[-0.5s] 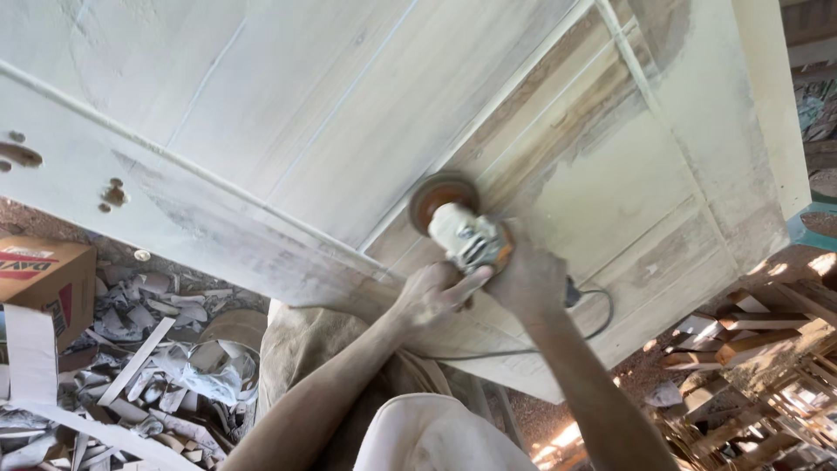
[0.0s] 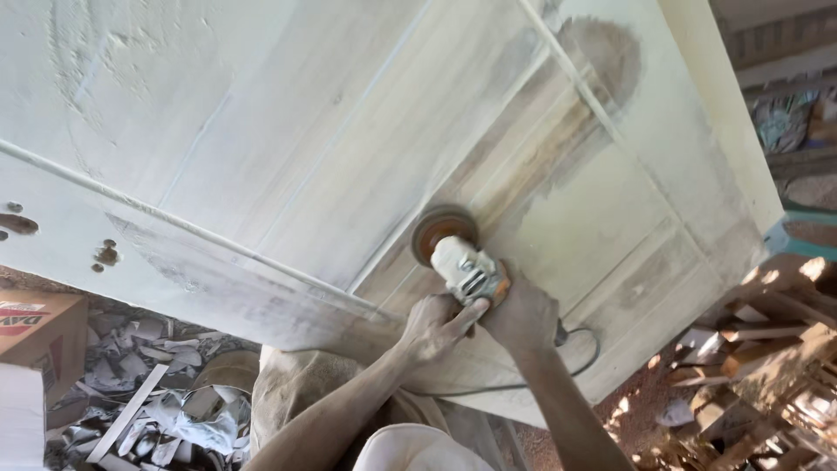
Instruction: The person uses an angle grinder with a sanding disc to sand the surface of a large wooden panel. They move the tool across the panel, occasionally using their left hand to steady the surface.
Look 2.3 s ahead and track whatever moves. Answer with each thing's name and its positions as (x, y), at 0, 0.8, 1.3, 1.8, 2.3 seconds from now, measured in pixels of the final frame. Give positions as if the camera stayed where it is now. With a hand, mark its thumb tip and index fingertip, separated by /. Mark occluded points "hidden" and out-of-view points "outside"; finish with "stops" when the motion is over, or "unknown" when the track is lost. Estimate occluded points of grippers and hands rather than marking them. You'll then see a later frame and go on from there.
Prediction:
white angle grinder with sanding disc: (466, 270) (589, 118) (409, 291) (477, 237) (614, 102)
left hand: (484, 299)/(467, 331) (607, 146)/(557, 173) (413, 328)/(407, 328) (492, 268)/(470, 283) (640, 121)/(591, 160)
right hand: (472, 294)/(499, 259) (562, 156)/(571, 142) (404, 323)/(419, 276) (472, 272)/(499, 224) (590, 140)/(625, 112)

